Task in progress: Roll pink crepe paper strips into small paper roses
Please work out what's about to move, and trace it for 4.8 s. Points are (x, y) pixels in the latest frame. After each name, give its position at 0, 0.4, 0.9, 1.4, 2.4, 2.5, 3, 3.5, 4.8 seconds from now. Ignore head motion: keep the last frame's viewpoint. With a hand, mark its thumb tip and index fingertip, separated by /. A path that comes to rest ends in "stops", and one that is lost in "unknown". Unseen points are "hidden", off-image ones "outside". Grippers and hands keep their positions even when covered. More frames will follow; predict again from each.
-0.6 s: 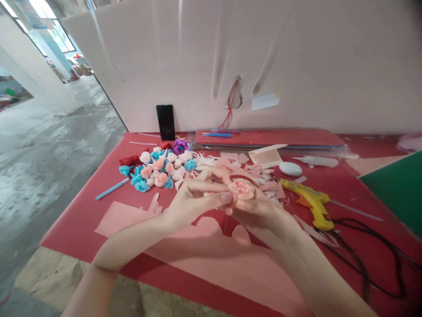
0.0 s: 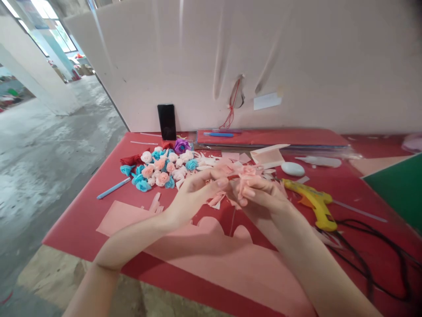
pink crepe paper rose: (249, 180) (249, 177) (254, 177) (239, 189) (235, 211) (236, 209) (230, 207) (228, 210) (241, 221)
left hand: (232, 176)/(224, 192) (244, 190)/(238, 206) (236, 194)/(237, 197) (234, 191)/(238, 191) (243, 221)/(236, 210) (244, 221)/(238, 205) (235, 200)/(239, 196) (225, 204)/(236, 199) (251, 219)/(243, 207)
right hand: (239, 188)/(241, 197) (235, 186)/(242, 189) (235, 186)/(242, 188) (235, 192)/(229, 196) (230, 210)/(224, 207) (231, 208)/(225, 205) (228, 205)/(226, 199) (225, 209)/(225, 204) (235, 207)/(227, 205)

